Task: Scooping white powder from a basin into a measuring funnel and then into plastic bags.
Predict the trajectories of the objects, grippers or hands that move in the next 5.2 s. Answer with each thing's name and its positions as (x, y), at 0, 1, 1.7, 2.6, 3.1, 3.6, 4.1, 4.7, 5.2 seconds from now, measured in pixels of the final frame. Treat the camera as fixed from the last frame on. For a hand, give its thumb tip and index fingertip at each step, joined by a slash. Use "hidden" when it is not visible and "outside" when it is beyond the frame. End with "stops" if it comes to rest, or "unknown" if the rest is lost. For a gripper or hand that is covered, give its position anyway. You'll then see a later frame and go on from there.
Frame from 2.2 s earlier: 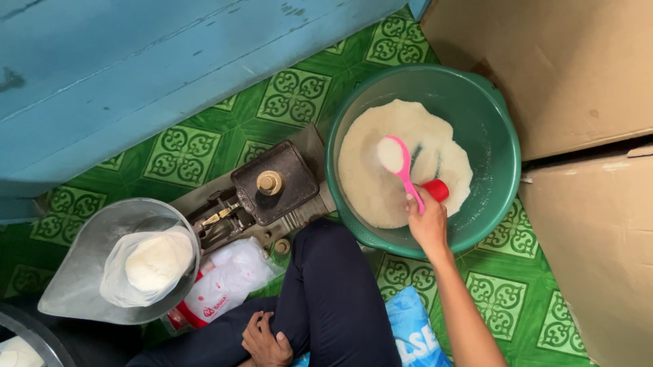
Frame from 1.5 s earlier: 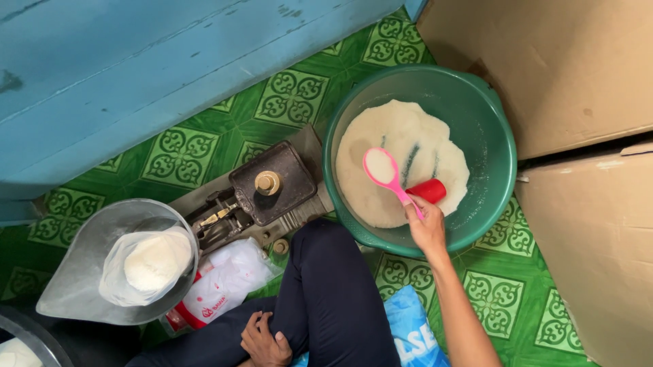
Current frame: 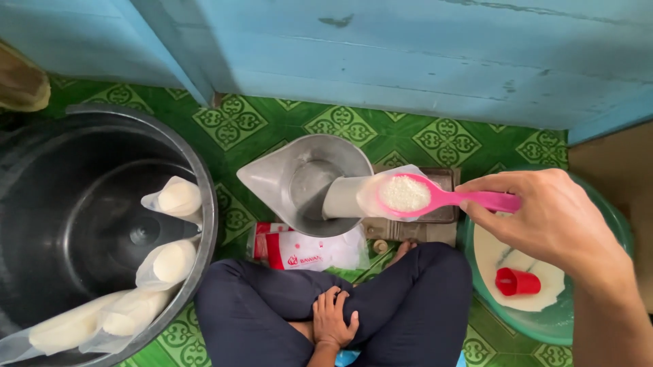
right hand: (478, 214)/(477, 190) (461, 209)/(467, 189) (473, 206)/(480, 189) (462, 201)/(469, 186) (463, 200)/(470, 185) (463, 203)/(469, 185) (466, 206)/(473, 189) (477, 211)/(482, 189) (465, 211)/(470, 190)

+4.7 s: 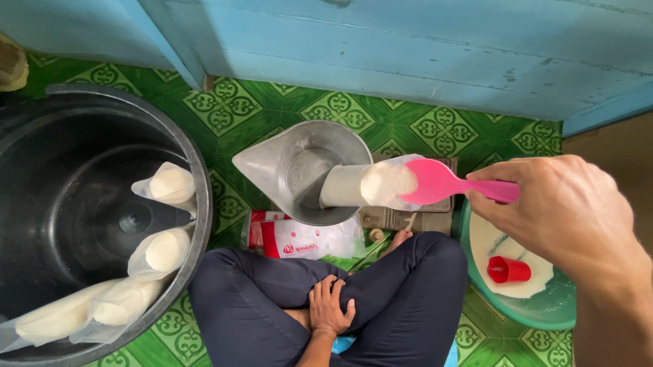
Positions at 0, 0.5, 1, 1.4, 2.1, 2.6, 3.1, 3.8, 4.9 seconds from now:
pink plastic spoon: (447, 183) (438, 184) (433, 181) (438, 182) (516, 211) (512, 251) (488, 224) (525, 238) (502, 246)
right hand: (486, 204)/(490, 181) (474, 203)/(478, 181) (457, 203)/(466, 187) (466, 206)/(474, 186) (544, 239)/(544, 226) (517, 273)/(512, 270) (483, 243)/(481, 236) (520, 268)/(515, 259) (514, 275)/(501, 269)

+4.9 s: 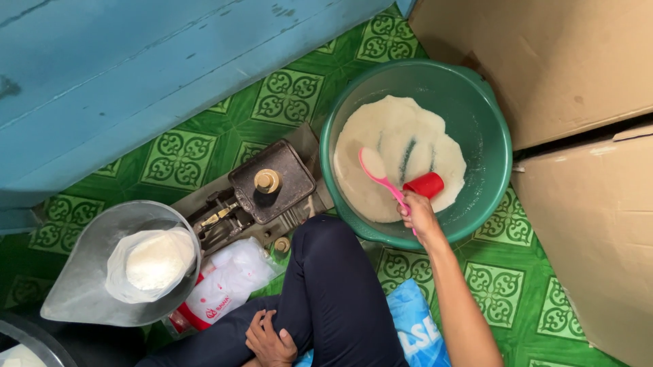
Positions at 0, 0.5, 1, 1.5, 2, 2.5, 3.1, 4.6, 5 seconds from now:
pink plastic spoon: (383, 178) (393, 171) (393, 167) (291, 198) (135, 280) (121, 287) (114, 292) (117, 287) (112, 286)
right hand: (407, 198)/(395, 200) (412, 197)/(406, 190) (419, 190)/(413, 183) (344, 207)/(332, 190) (171, 289)/(155, 250) (142, 291)/(141, 256) (129, 296)/(134, 262) (131, 294)/(142, 258) (128, 295)/(138, 256)

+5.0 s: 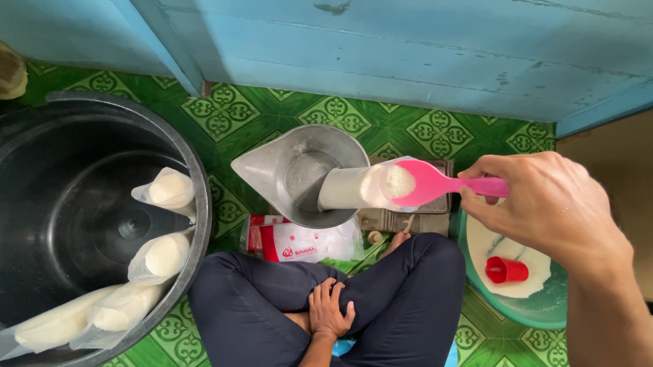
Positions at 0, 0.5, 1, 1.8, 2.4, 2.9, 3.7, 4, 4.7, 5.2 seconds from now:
pink plastic spoon: (437, 183) (441, 184) (442, 184) (432, 187) (486, 192) (547, 241) (485, 242) (482, 227) (478, 253) (549, 247)
right hand: (477, 197)/(482, 178) (482, 199)/(489, 178) (474, 198)/(482, 182) (461, 203)/(463, 187) (527, 221)/(530, 196) (567, 271)/(562, 267) (494, 265)/(490, 259) (485, 259)/(481, 252) (491, 277)/(483, 270) (547, 268)/(547, 261)

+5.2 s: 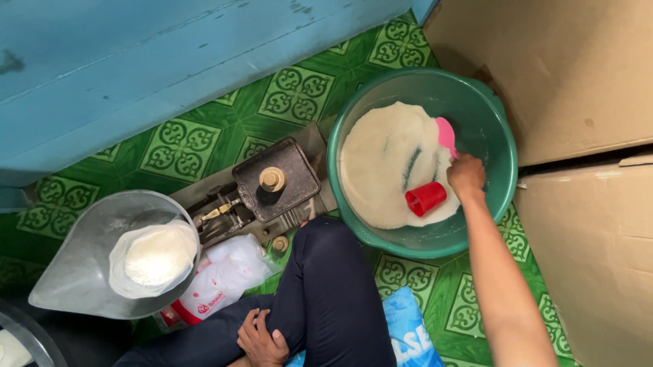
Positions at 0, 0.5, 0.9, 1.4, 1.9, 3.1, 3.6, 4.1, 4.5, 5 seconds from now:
pink plastic spoon: (448, 142) (384, 175) (392, 185) (374, 173) (398, 177) (401, 178) (345, 182) (165, 262) (141, 269) (135, 267)
right hand: (455, 165)/(454, 156) (406, 203)/(401, 188) (402, 211)/(401, 207) (380, 193)/(381, 185) (406, 208)/(404, 192) (419, 202)/(412, 192) (387, 196)/(384, 176) (197, 270)/(195, 238) (159, 271)/(165, 238) (148, 269)/(158, 234)

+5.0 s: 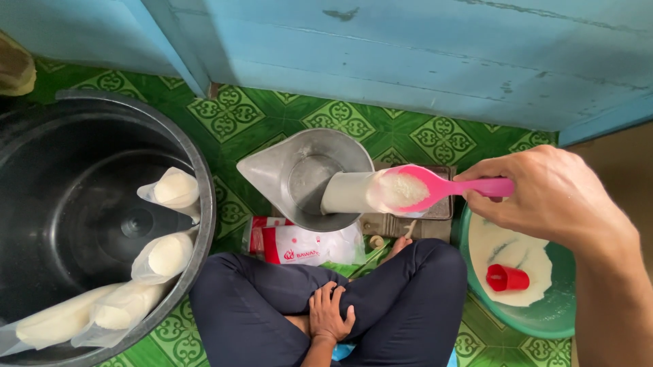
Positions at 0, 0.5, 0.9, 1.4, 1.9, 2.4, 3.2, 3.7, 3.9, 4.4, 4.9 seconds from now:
pink plastic spoon: (440, 188) (443, 185) (445, 186) (447, 185) (440, 183) (442, 184) (459, 186) (453, 187) stops
right hand: (481, 194)/(477, 178) (486, 191)/(482, 177) (486, 196)/(484, 179) (491, 197)/(489, 178) (483, 193)/(481, 176) (483, 193)/(480, 174) (504, 197)/(502, 179) (497, 198)/(495, 182) stops

